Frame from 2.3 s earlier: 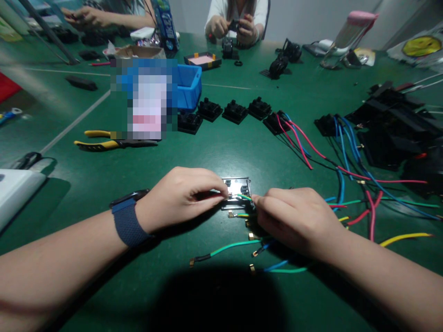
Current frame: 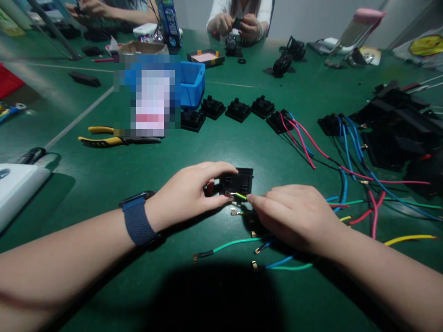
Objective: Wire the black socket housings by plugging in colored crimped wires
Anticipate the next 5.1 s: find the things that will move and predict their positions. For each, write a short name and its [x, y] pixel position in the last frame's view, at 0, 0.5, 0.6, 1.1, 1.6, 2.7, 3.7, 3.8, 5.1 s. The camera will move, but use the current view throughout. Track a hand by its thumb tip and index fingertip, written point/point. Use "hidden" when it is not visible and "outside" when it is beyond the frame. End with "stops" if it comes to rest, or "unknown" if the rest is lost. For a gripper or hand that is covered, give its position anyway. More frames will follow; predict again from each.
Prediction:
green-yellow crimped wire: [244, 197] [248, 199] [249, 201] [250, 206] [250, 209] [250, 208] [250, 192] [250, 192] [243, 193]
left hand: [231, 198]/[238, 177] [228, 200]/[234, 176] [229, 202]/[234, 178] [234, 209]/[228, 183] [238, 212]/[223, 186] [239, 208]/[223, 188] [228, 195]/[230, 195] [228, 195]/[229, 196] [226, 187]/[225, 191]
right hand: [259, 209]/[250, 203] [260, 207]/[256, 207] [259, 208]/[257, 209] [260, 212]/[263, 218] [259, 214]/[266, 224] [258, 216]/[263, 223] [263, 203]/[264, 210] [262, 204]/[266, 213] [260, 208]/[241, 194]

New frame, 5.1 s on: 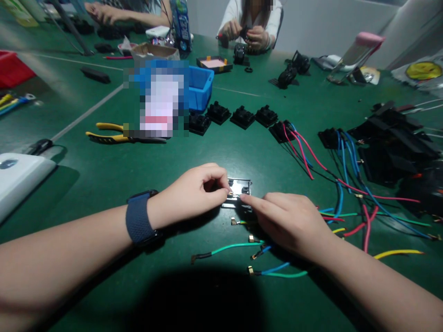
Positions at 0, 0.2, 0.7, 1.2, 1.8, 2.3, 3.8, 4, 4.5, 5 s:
black socket housing: [236, 193] [236, 193] [236, 194] [237, 195] [233, 188] [230, 183] [230, 182] [231, 182] [230, 183] [231, 185]
green-yellow crimped wire: [244, 198] [243, 198] [243, 199] [244, 200] [246, 195] [258, 192] [258, 192] [258, 192] [257, 194] [255, 200]
green-yellow crimped wire with black sleeve: [230, 246] [230, 246] [230, 246] [230, 246] [230, 246] [231, 245] [228, 242] [234, 222] [309, 161] [300, 163]
left hand: [228, 191]/[227, 195] [227, 191]/[226, 196] [229, 193]/[225, 198] [229, 194]/[224, 198] [232, 186]/[223, 188] [229, 181]/[223, 182] [229, 181]/[223, 182] [229, 181]/[223, 182] [228, 182]/[222, 183] [229, 185]/[222, 186]
right hand: [259, 214]/[242, 199] [259, 213]/[242, 199] [261, 213]/[241, 199] [261, 213]/[240, 198] [262, 214]/[244, 196] [243, 249]/[247, 241] [239, 249]/[245, 241] [252, 236]/[253, 233] [312, 163]/[305, 177] [298, 164]/[297, 175]

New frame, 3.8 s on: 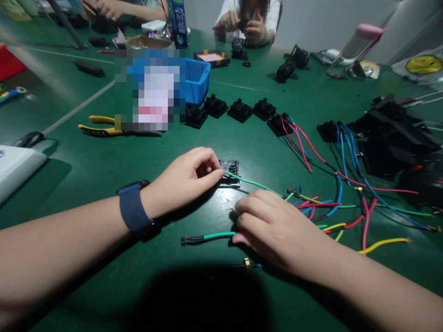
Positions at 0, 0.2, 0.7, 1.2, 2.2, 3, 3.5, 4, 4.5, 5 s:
green-yellow crimped wire with black sleeve: [224, 234] [229, 213] [306, 147] [297, 151] [296, 158] [297, 158] [298, 155] [298, 155] [295, 155] [291, 160]
right hand: [235, 240]/[242, 233] [248, 225]/[248, 223] [309, 149]/[302, 165] [296, 153]/[294, 164] [294, 154]/[292, 167] [295, 154]/[292, 164] [297, 154]/[293, 166] [297, 155]/[294, 164] [294, 154]/[291, 168] [289, 159]/[286, 164]

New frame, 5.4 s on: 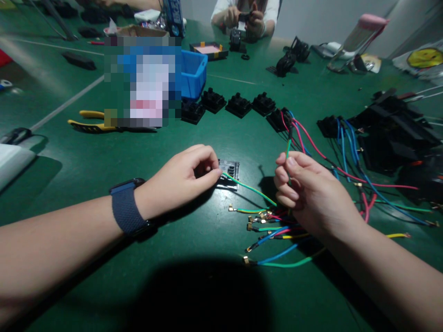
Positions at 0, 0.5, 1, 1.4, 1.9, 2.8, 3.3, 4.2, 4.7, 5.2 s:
green-yellow crimped wire with black sleeve: [288, 159] [286, 163] [266, 174] [257, 180] [259, 181] [256, 183] [256, 182] [254, 184] [251, 184] [258, 180]
left hand: [223, 173]/[217, 174] [222, 172]/[216, 174] [221, 179]/[218, 180] [223, 181]/[220, 184] [224, 182]/[224, 182] [223, 184]/[224, 183] [220, 182]/[225, 180] [220, 183]/[229, 179] [220, 184]/[231, 183] [220, 185]/[230, 185]
right hand: [283, 160]/[283, 164] [285, 157]/[279, 159] [269, 183]/[260, 178] [265, 190]/[254, 183] [266, 188]/[258, 184] [264, 190]/[257, 188] [264, 188]/[257, 183] [261, 194]/[255, 188] [259, 199]/[250, 189] [268, 187]/[257, 183]

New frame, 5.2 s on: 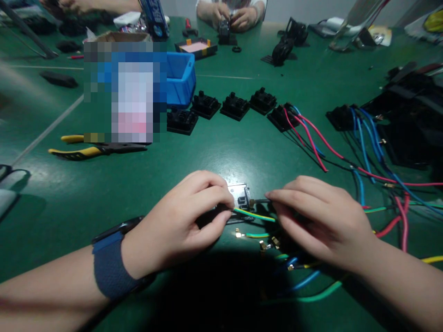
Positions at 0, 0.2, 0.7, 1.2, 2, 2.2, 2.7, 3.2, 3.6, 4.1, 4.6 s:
green-yellow crimped wire with black sleeve: [267, 200] [267, 201] [267, 201] [266, 201] [263, 203] [263, 204] [263, 204] [259, 206] stops
left hand: [222, 211]/[234, 210] [223, 210]/[234, 209] [224, 210]/[234, 209] [224, 212]/[234, 211] [225, 212]/[236, 209] [225, 213]/[237, 213] [224, 212]/[243, 209] [225, 214]/[240, 208] [224, 215]/[239, 211] stops
right hand: [280, 209]/[267, 204] [280, 210]/[268, 205] [277, 208]/[270, 207] [277, 208]/[270, 208] [275, 212]/[265, 208] [275, 214]/[265, 208] [275, 214]/[265, 208] [276, 218]/[261, 208] [274, 219]/[261, 211] stops

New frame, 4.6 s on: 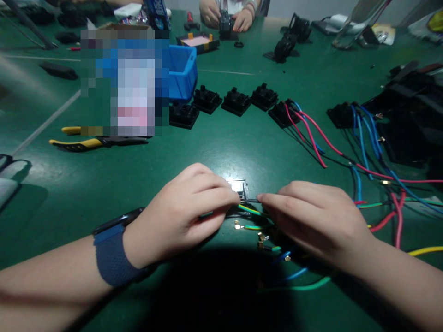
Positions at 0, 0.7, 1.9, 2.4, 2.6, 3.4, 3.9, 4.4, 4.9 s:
left hand: [225, 206]/[239, 206] [224, 206]/[238, 205] [225, 206]/[238, 206] [225, 206]/[237, 207] [224, 206]/[238, 207] [225, 206]/[237, 208] [226, 206]/[238, 208] [227, 212]/[248, 206] [224, 209]/[245, 207]

